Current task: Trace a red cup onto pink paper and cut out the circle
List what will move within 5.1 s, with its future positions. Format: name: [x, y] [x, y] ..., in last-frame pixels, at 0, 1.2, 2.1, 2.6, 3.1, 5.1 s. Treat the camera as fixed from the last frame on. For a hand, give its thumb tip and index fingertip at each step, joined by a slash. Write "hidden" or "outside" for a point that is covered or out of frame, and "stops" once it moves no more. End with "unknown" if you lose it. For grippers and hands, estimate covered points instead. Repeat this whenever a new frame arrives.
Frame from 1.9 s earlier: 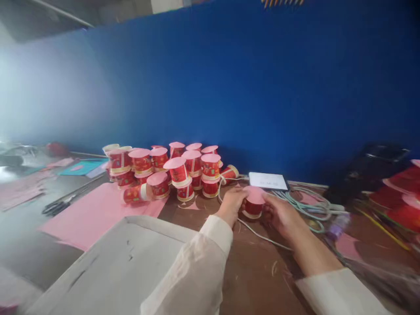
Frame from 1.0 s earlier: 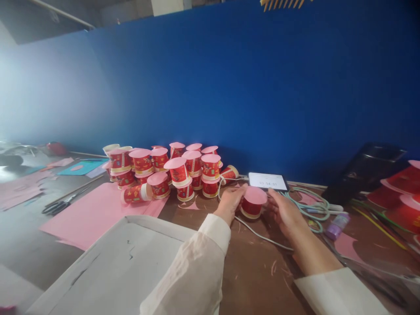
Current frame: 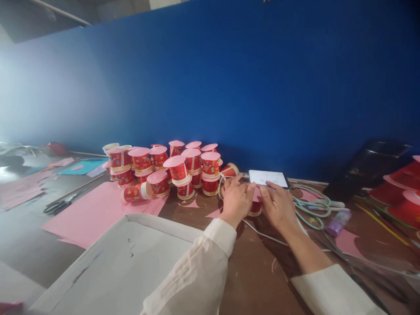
red cup with pink paper lid: [255, 202] [253, 199] [253, 197] [258, 196] [264, 195] [152, 163]
left hand: [253, 185]/[253, 186] [254, 190]/[244, 180] [255, 194]/[247, 183] unknown
right hand: [262, 190]/[256, 188] [258, 192]/[266, 181] [257, 193]/[263, 184] [278, 184]/[272, 189] unknown

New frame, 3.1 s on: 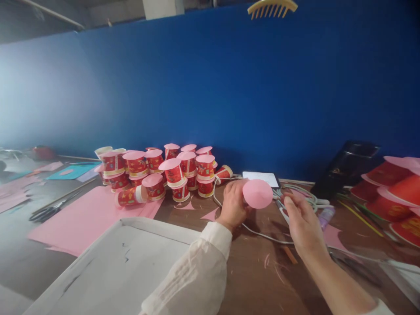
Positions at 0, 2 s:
red cup with pink paper lid: [257, 195] [148, 167]
left hand: [252, 203]/[250, 182] [156, 175]/[141, 173]

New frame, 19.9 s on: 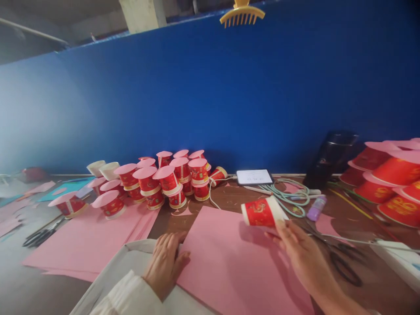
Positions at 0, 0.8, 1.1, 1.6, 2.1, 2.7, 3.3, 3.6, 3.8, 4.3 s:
red paper cup with white rim: [262, 213] [271, 240] [281, 235] [269, 195] [265, 189] [253, 187] stops
white pen: hidden [284, 214] [284, 214] [284, 214] [284, 214] [284, 214] [286, 209] [295, 199] [305, 198] [266, 208]
left hand: [189, 251]/[187, 236] [146, 247]/[147, 239] [155, 238]/[154, 239] [219, 198]/[218, 195] [256, 200]/[261, 207] [246, 196]/[246, 199] stops
right hand: [277, 223]/[268, 222] [292, 258]/[282, 244] [300, 250]/[288, 242] [278, 203]/[270, 203] [269, 203]/[266, 208] [302, 191]/[301, 192] [291, 213]/[289, 211] [294, 198]/[293, 203] [299, 196]/[299, 207] [320, 190]/[316, 191]

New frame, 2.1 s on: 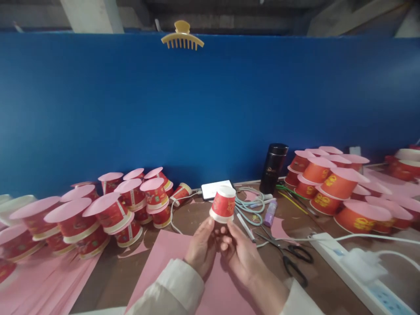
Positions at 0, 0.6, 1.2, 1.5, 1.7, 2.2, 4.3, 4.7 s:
red paper cup with white rim: [223, 205] [214, 203] [213, 202] [211, 202] [212, 203] [212, 204] [227, 217] [227, 221]
white pen: [245, 226] [245, 226] [245, 221] [249, 211] [257, 209] [227, 225] [265, 207] [258, 215]
left hand: [215, 219]/[221, 225] [207, 215]/[207, 217] [206, 215]/[206, 217] [207, 216]/[207, 217] [209, 217]/[209, 218] [208, 217]/[208, 219] [222, 227]/[213, 221] [220, 230]/[211, 222]
right hand: [227, 220]/[225, 226] [256, 199]/[257, 200] [251, 223]/[249, 220] [250, 208]/[251, 212] [253, 206]/[256, 216] [268, 197]/[267, 197] [260, 205]/[261, 209] [259, 216]/[259, 210]

